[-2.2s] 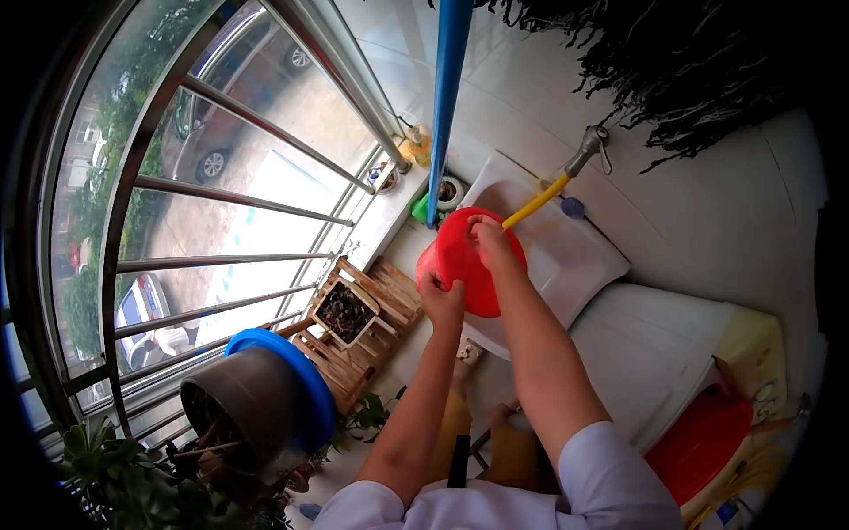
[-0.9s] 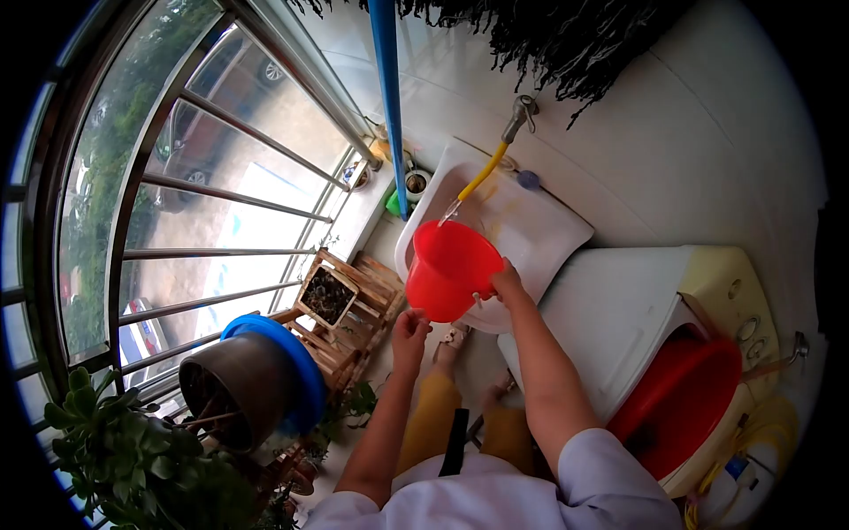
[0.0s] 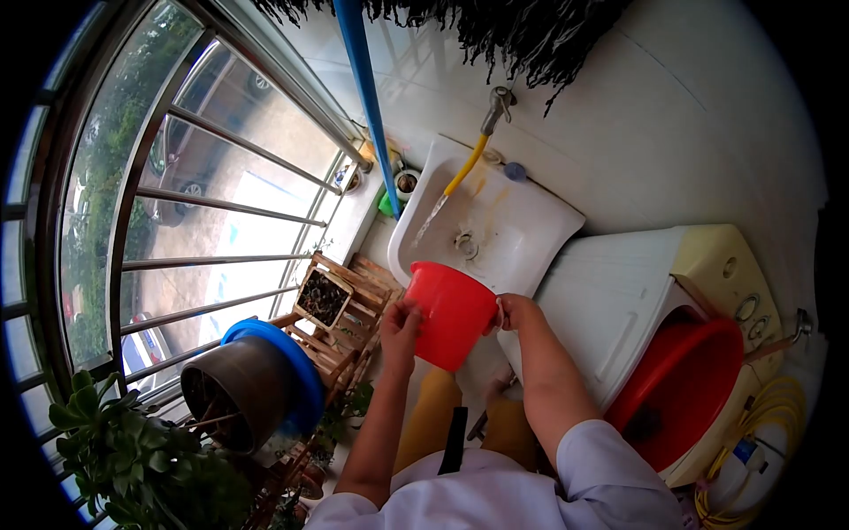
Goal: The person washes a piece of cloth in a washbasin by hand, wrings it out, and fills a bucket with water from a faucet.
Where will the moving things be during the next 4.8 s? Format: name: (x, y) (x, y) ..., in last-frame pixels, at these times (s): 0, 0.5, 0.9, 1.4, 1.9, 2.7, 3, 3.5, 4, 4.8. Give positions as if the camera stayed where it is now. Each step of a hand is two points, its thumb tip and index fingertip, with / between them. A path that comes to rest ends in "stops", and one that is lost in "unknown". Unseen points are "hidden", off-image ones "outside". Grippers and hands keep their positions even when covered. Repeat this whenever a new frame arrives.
small red bucket with white handle: (450, 314) (438, 233) (439, 228) (442, 226) (450, 240) (442, 226) (445, 214) (464, 211) (468, 204) (469, 200)
left hand: (417, 309)/(415, 302) (406, 291)/(400, 283) (429, 250)/(410, 245) (424, 253)/(416, 239) (412, 243)/(394, 235) (431, 189)/(443, 193) (438, 180)/(444, 185) (452, 160)/(452, 166) (454, 150)/(455, 157) (462, 142)/(461, 149)
right hand: (486, 306)/(485, 311) (476, 241)/(482, 225) (477, 238)/(498, 220) (495, 244)/(492, 245) (451, 227)/(456, 222) (452, 238)/(456, 225) (494, 121)/(517, 116) (510, 108)/(509, 102) (512, 113)/(511, 108) (509, 111)/(511, 101)

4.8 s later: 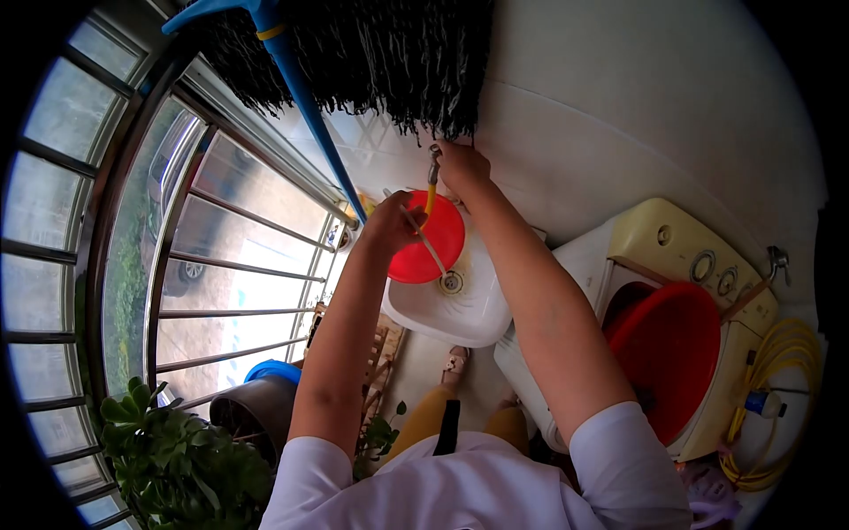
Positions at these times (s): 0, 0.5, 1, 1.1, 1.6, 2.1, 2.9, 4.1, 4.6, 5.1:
left hand: (408, 194)/(410, 200) (412, 202)/(415, 209) (413, 200)/(417, 209) (412, 199)/(416, 208) (413, 194)/(415, 202) (417, 196)/(415, 208) (417, 202)/(415, 211) (418, 205)/(414, 214) stops
right hand: (442, 162)/(444, 153) (459, 271)/(471, 257) (458, 317)/(463, 301) (461, 315)/(465, 299) (475, 321)/(472, 309) (483, 325)/(478, 313) (485, 328)/(478, 319) (480, 332)/(474, 320) (481, 330)/(474, 322) (476, 323)/(473, 316)

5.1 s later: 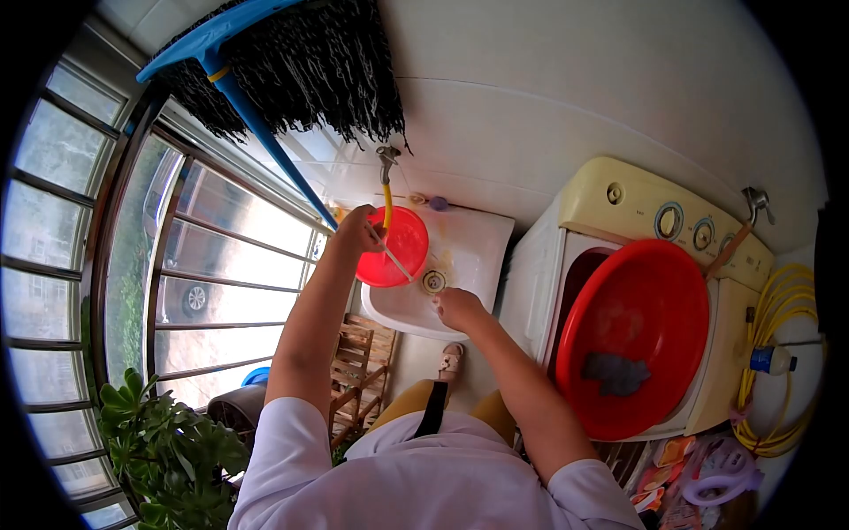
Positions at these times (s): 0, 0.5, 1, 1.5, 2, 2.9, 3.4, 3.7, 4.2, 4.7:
small red bucket with white handle: (390, 246) (393, 249) (408, 244) (417, 292) (412, 432) (414, 516) outside outside outside outside
left hand: (374, 210)/(374, 219) (376, 211)/(378, 220) (367, 209)/(390, 206) (393, 278)/(397, 278) (412, 418)/(412, 414) (419, 517)/(419, 510) outside/(410, 528) outside outside outside
right hand: (442, 310)/(440, 304) (402, 196)/(409, 161) (337, 197)/(367, 161) (571, 353)/(562, 343) (504, 465)/(488, 470) (440, 515)/(412, 496) outside outside outside outside/(390, 527)

